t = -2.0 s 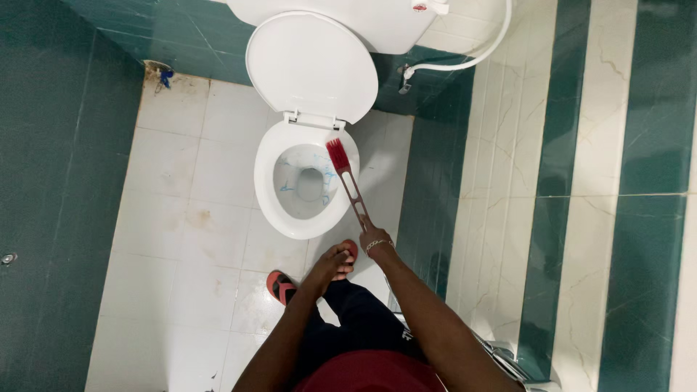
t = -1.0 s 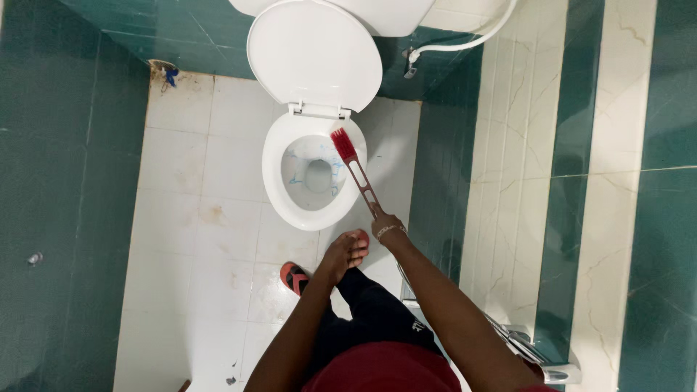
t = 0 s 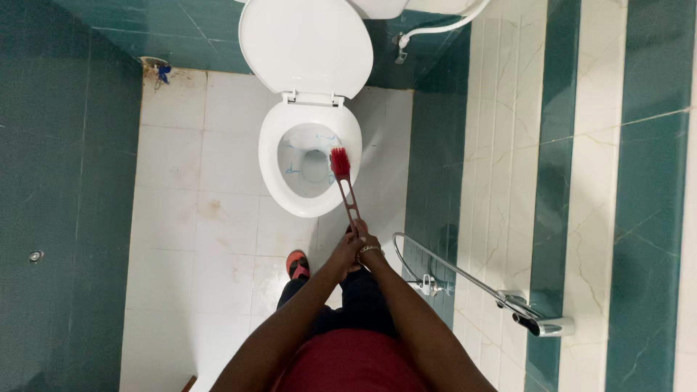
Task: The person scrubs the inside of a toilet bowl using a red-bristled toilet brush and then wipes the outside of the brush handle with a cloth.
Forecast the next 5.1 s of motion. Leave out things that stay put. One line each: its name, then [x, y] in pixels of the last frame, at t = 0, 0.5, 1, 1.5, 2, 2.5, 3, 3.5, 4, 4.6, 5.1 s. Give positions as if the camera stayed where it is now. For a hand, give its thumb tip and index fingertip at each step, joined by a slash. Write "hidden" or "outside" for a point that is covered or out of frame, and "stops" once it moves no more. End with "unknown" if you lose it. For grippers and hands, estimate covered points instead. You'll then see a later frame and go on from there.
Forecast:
red-bristled toilet brush: [345, 189] [316, 227] [318, 216] [295, 209] [282, 202] [311, 220] [309, 221] [283, 208] [286, 203] [300, 197] [283, 196]
left hand: [364, 238]/[358, 234] [334, 284]/[330, 279] [326, 275]/[329, 268] [291, 266]/[298, 258] [282, 267]/[288, 255] [316, 280]/[322, 276] [291, 257]/[299, 253] [279, 271]/[286, 266] [293, 266]/[302, 263] [294, 246]/[303, 244] [268, 246]/[276, 243]
right hand: [352, 218]/[354, 239] [323, 286]/[329, 259] [322, 272]/[327, 246] [306, 262]/[310, 243] [295, 254]/[299, 233] [321, 278]/[327, 258] [331, 277]/[331, 253] [309, 256]/[306, 235] [309, 252]/[308, 233] [316, 245]/[320, 224] [303, 241]/[308, 223]

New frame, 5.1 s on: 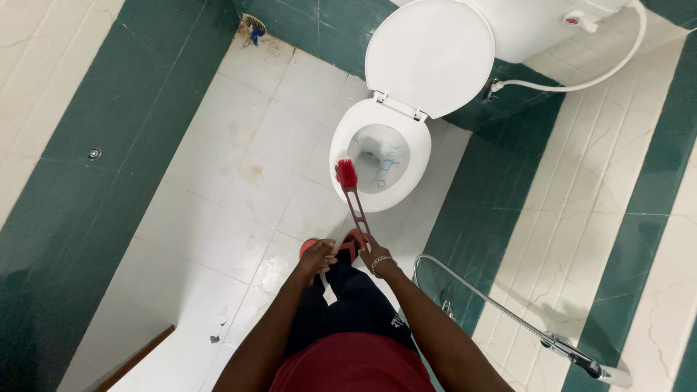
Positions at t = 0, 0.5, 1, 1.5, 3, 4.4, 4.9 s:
red-bristled toilet brush: [353, 200] [356, 165] [364, 138] [377, 138] [385, 115] [380, 110] [383, 116]
left hand: [329, 244]/[334, 243] [331, 222]/[335, 222] [344, 186]/[346, 191] [325, 140]/[326, 146] [317, 123]/[318, 132] [327, 129]/[327, 137] [326, 132]/[326, 140]
right hand: [360, 249]/[366, 233] [354, 207]/[361, 191] [354, 184]/[363, 172] [348, 165]/[359, 166] [372, 134]/[368, 138] [368, 125]/[366, 125] [373, 133]/[366, 136]

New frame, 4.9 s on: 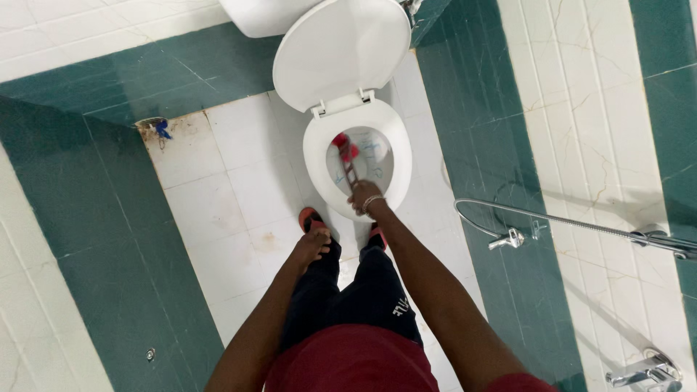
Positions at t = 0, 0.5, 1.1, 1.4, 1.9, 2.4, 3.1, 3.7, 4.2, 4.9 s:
red-bristled toilet brush: [348, 163] [405, 182] [384, 176] [384, 174] [404, 181] [409, 193] [374, 204] [366, 202] [344, 154] [352, 151]
left hand: [326, 233]/[329, 232] [361, 244]/[360, 240] [404, 273]/[400, 268] [401, 274]/[396, 270] [418, 261]/[414, 255] [413, 276]/[407, 271] [410, 276]/[403, 271] [368, 262]/[365, 258] [324, 234]/[325, 235] [300, 225]/[300, 226]
right hand: [355, 186]/[350, 192] [428, 208]/[431, 198] [415, 193]/[405, 181] [412, 188]/[408, 183] [434, 200]/[432, 195] [433, 208]/[430, 202] [394, 223]/[388, 218] [397, 215]/[382, 208] [349, 171]/[349, 174] [353, 170]/[351, 173]

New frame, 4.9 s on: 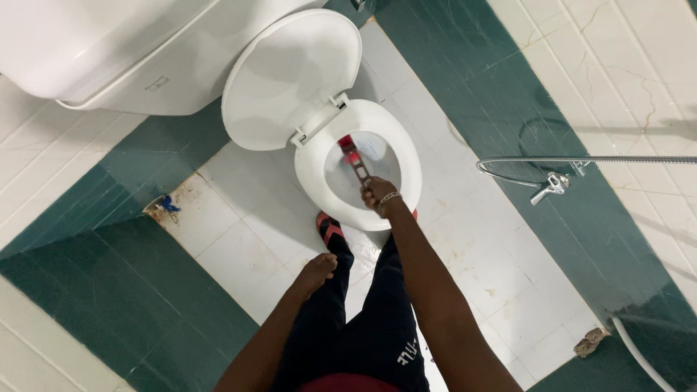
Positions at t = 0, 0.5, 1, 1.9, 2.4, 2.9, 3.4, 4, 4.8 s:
red-bristled toilet brush: [357, 164] [350, 183] [388, 166] [389, 196] [382, 179] [379, 176] [391, 193] [386, 191] [376, 177]
right hand: [366, 183]/[364, 187] [351, 212]/[355, 207] [410, 192]/[414, 182] [406, 238]/[408, 227] [396, 194]/[397, 202] [390, 192]/[391, 197] [408, 223]/[407, 219] [396, 213]/[393, 211] [378, 199]/[377, 199]

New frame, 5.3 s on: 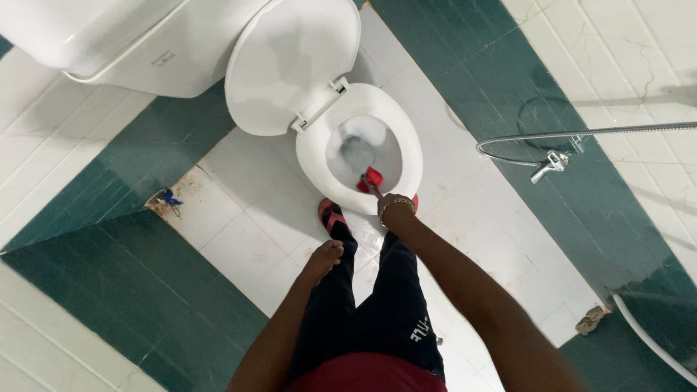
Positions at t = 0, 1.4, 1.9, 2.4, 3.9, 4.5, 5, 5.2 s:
red-bristled toilet brush: [374, 188] [398, 187] [389, 194] [397, 193] [400, 192] [376, 189] [363, 188] [398, 202]
left hand: [342, 248]/[342, 244] [364, 252]/[366, 247] [383, 244]/[384, 239] [405, 235]/[406, 232] [409, 246]/[410, 246] [401, 253]/[401, 250] [404, 260]/[403, 257] [410, 250]/[411, 249]
right hand: [386, 210]/[386, 202] [421, 207]/[406, 187] [407, 214]/[398, 201] [416, 211]/[415, 203] [429, 195]/[417, 188] [384, 207]/[383, 207] [383, 222]/[377, 206] [424, 216]/[415, 205]

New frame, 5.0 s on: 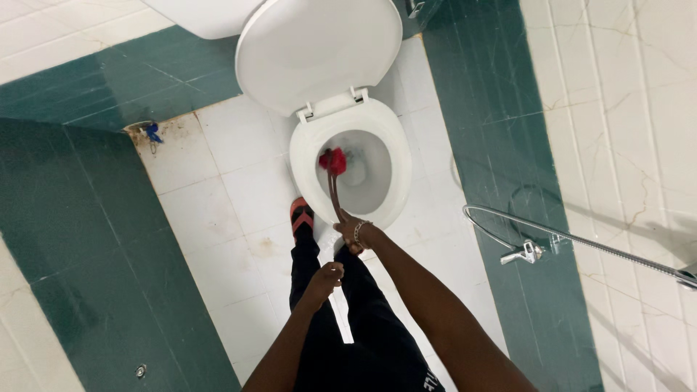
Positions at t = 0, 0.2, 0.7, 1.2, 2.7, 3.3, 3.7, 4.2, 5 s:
red-bristled toilet brush: [333, 185] [360, 213] [386, 189] [381, 200] [325, 159] [323, 156] [337, 146] [350, 207] [365, 176]
left hand: [341, 271]/[343, 269] [353, 265]/[355, 264] [366, 256]/[368, 254] [344, 257]/[346, 253] [287, 233]/[289, 235] [261, 232]/[265, 230] [282, 228]/[287, 229] [313, 234]/[318, 230] [333, 226]/[340, 203]
right hand: [338, 226]/[339, 208] [379, 237]/[376, 224] [398, 223]/[403, 217] [398, 233]/[400, 226] [323, 188]/[326, 178] [305, 179]/[316, 184] [337, 158]/[342, 167] [351, 244]/[348, 240] [386, 192]/[387, 202]

